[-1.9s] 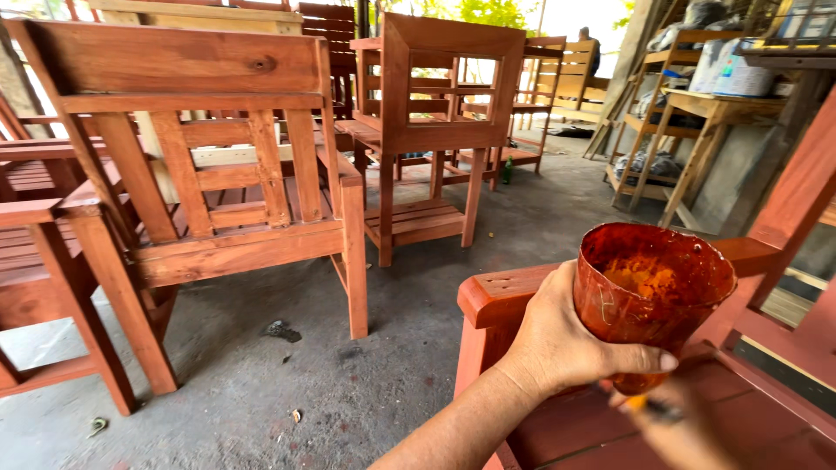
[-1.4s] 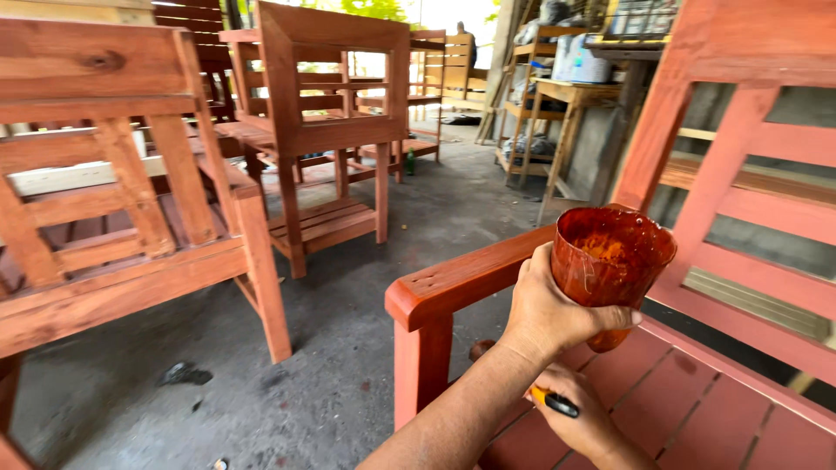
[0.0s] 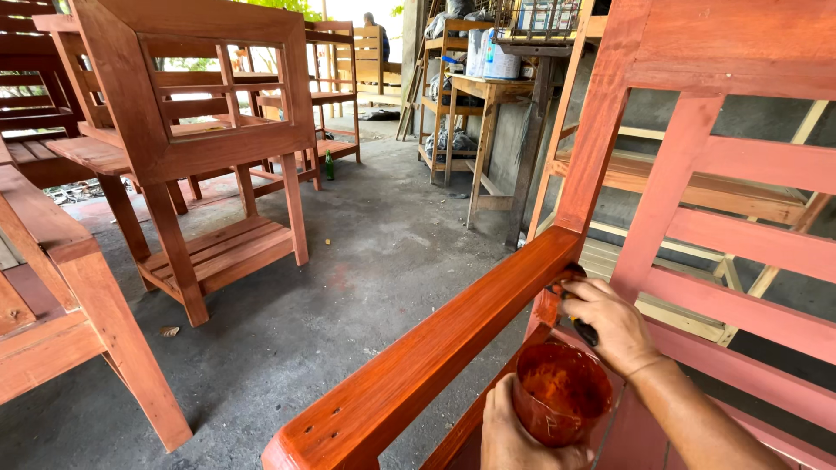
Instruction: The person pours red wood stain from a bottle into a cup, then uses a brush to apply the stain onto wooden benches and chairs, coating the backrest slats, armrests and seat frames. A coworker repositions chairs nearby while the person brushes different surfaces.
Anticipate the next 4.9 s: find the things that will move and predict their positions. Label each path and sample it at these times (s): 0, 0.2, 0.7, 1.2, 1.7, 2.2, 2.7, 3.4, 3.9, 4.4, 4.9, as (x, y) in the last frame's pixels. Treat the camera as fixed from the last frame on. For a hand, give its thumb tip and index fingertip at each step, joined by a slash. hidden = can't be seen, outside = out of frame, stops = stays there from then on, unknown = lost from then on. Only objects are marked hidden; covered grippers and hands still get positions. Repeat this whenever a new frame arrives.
red-stained plastic cup: (562, 396) (574, 409) (558, 404) (563, 407) (577, 396) (582, 389) (578, 393) (574, 401) (586, 407) (587, 404) (606, 403)
paintbrush with black and yellow handle: (576, 303) (574, 310) (580, 313) (556, 319) (609, 284) (662, 150) (640, 206) (589, 272) (611, 202) (583, 259) (633, 167)
left hand: (580, 448)/(516, 375) (572, 430)/(521, 377) (578, 451)/(516, 379) (548, 424)/(514, 387) (558, 401)/(528, 373) (555, 384)/(530, 362) (553, 383)/(533, 363) (565, 410)/(527, 373) (567, 412)/(532, 378) (578, 422)/(536, 379) (594, 429)/(545, 375)
right hand: (581, 318)/(563, 309) (579, 328)/(561, 322) (576, 323)/(569, 313) (552, 321)/(549, 315) (605, 275)/(615, 275) (643, 163)/(653, 160) (628, 202)/(636, 198) (588, 264)/(586, 259) (606, 192)/(603, 199) (590, 244)/(587, 239) (602, 213)/(605, 209)

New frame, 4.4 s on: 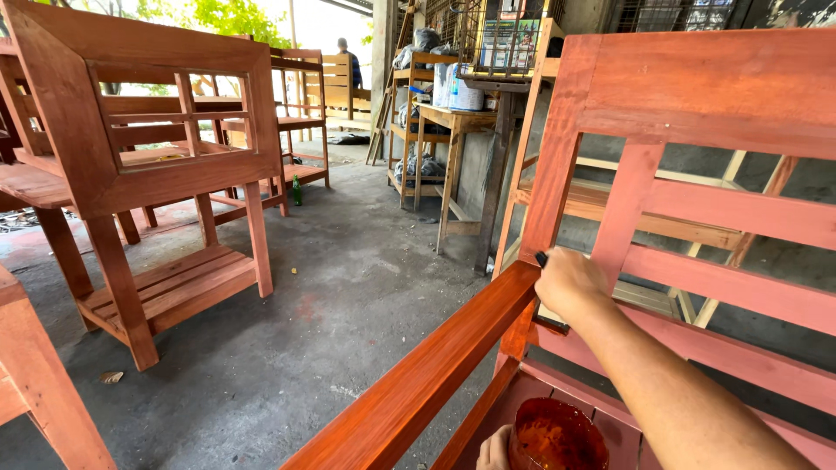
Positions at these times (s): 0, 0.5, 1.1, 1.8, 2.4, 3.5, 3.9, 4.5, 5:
red-stained plastic cup: (558, 437) (576, 436) (585, 390) (580, 394) (579, 409) (647, 406) (619, 378) (648, 388) (722, 403)
paintbrush with black and yellow handle: (547, 290) (590, 202) (593, 172) (591, 179) (566, 305) (701, 393) (774, 284) outside outside
left hand: (549, 458)/(507, 413) (565, 464)/(515, 408) (605, 444)/(530, 368) (605, 453)/(535, 369) (598, 464)/(529, 377) (684, 452)/(638, 376) (650, 428)/(608, 351) (684, 440)/(632, 361) (760, 465)/(692, 373)
right hand: (554, 275)/(550, 270) (563, 246)/(566, 242) (568, 205)/(570, 203) (579, 226)/(571, 228) (570, 313)/(557, 314) (712, 414)/(706, 405) (788, 295)/(804, 291) outside outside

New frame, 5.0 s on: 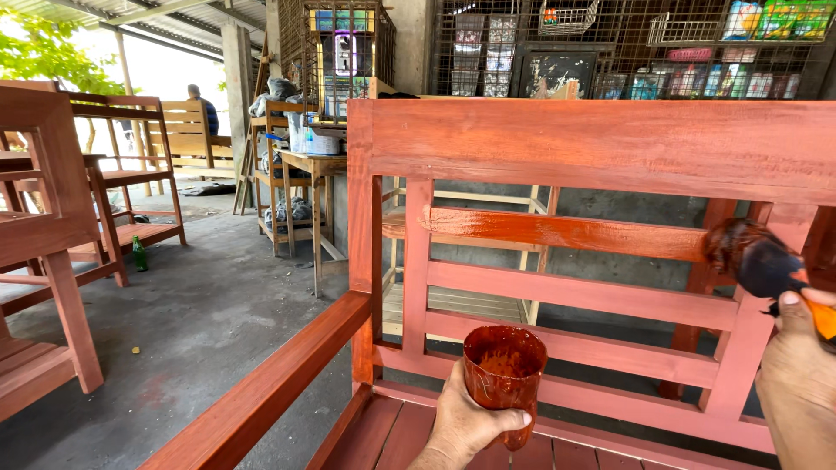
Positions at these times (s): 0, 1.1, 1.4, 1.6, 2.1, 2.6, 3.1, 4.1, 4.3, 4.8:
red-stained plastic cup: (504, 376) (425, 375) (429, 385) (443, 385) (485, 390) (494, 391) (508, 381) (487, 386) (472, 387) (428, 383)
paintbrush with black and yellow handle: (781, 274) (442, 254) (458, 293) (538, 309) (731, 345) (708, 359) (701, 304) (677, 270) (583, 263) (462, 251)
left hand: (527, 417)/(487, 358) (451, 409)/(416, 364) (457, 416)/(422, 371) (470, 418)/(429, 375) (514, 427)/(474, 381) (524, 429)/(482, 379) (540, 423)/(491, 368) (522, 422)/(477, 367) (503, 421)/(462, 373) (457, 414)/(416, 368)
right hand: (782, 300)/(796, 293) (439, 270)/(444, 265) (456, 308)/(462, 302) (539, 323)/(549, 316) (728, 358)/(743, 362) (691, 358)/(703, 361) (709, 321)/(688, 304) (678, 282)/(669, 268) (582, 270)/(576, 259) (462, 257)/(457, 248)

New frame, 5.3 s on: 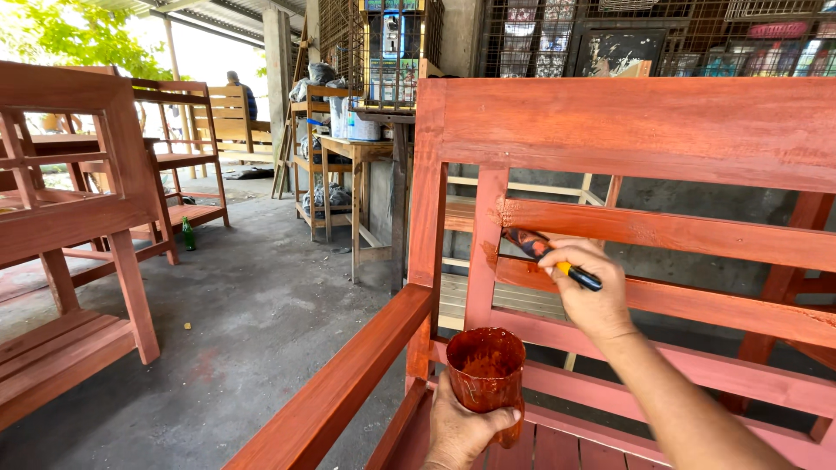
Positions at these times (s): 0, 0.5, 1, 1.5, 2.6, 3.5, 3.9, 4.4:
red-stained plastic cup: (486, 375) (490, 376) (484, 372) (474, 373) (496, 377) (526, 386) (537, 393) (572, 386)
paintbrush with black and yellow handle: (549, 257) (542, 256) (568, 202) (563, 185) (613, 182) (657, 204) (824, 217) outside
left hand: (518, 411)/(474, 362) (521, 410)/(474, 361) (514, 410)/(466, 361) (504, 410)/(458, 362) (528, 417)/(481, 365) (564, 425)/(514, 368) (581, 435)/(528, 374) (610, 436)/(554, 373)
right hand: (546, 277)/(539, 267) (549, 268)/(540, 263) (587, 194)/(586, 191) (563, 176)/(569, 175) (617, 167)/(628, 179) (657, 211)/(644, 212) outside/(827, 217) outside

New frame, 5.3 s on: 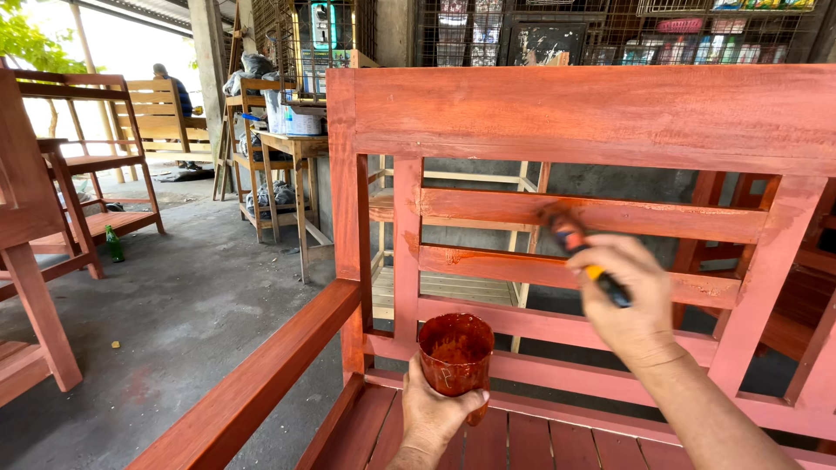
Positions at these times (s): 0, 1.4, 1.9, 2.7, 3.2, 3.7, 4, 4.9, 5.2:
red-stained plastic cup: (456, 358) (454, 370) (418, 370) (473, 379) (452, 372) (395, 366) stops
paintbrush with black and yellow handle: (580, 252) (555, 235) (452, 249) (714, 328) (698, 337) (491, 319) (465, 295) (441, 306) (500, 314)
left hand: (487, 395)/(431, 346) (486, 405)/(433, 358) (446, 403)/(397, 360) (502, 420)/(453, 368) (482, 411)/(432, 365) (426, 401)/(371, 365) (420, 402)/(365, 366) (425, 403)/(377, 370) (424, 399)/(375, 368)
right hand: (584, 274)/(577, 265) (551, 244)/(545, 235) (445, 255)/(446, 247) (711, 341)/(727, 344) (679, 346)/(690, 352) (505, 314)/(504, 311) (462, 289)/(469, 286) (439, 317)/(444, 316) (499, 309)/(506, 309)

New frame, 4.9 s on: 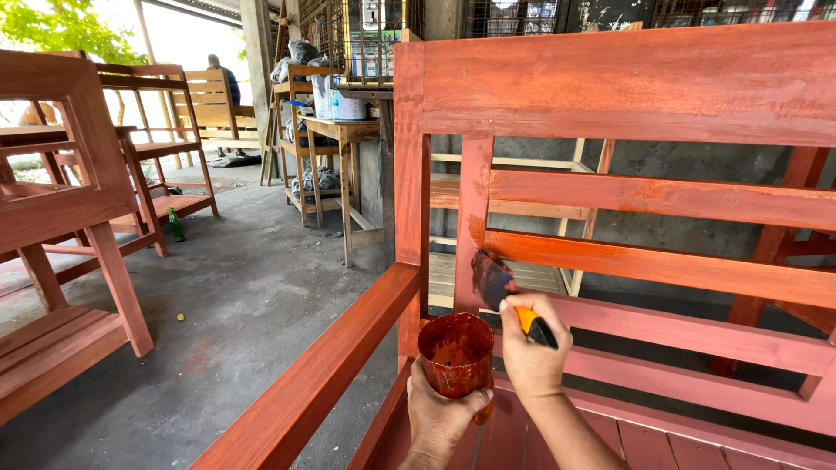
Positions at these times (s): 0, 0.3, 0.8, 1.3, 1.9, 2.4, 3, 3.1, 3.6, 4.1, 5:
red-stained plastic cup: (456, 358) (453, 358) (467, 361) (482, 363) (473, 362) (537, 361) (615, 368) (614, 368) (598, 363) (589, 369) (589, 373)
paintbrush with black and yellow handle: (509, 295) (571, 306) (621, 284) (824, 327) (542, 278) (653, 294) (827, 324) (749, 325) (808, 338) (808, 343) (817, 309)
left hand: (490, 395)/(437, 357) (489, 391)/(434, 356) (501, 397)/(439, 355) (519, 399)/(456, 352) (507, 401)/(450, 356) (572, 404)/(506, 348) (661, 420)/(574, 350) (663, 419)/(574, 350) (645, 415)/(569, 350) (633, 420)/(563, 358) (635, 422)/(564, 358)
right hand: (506, 307)/(513, 306) (571, 301)/(579, 301) (622, 276)/(628, 278) outside (541, 272)/(547, 269) (651, 288)/(656, 282) (815, 338)/(798, 330) (778, 355)/(749, 333) (780, 363)/(760, 352) (780, 376)/(770, 363) (812, 305)/(803, 298)

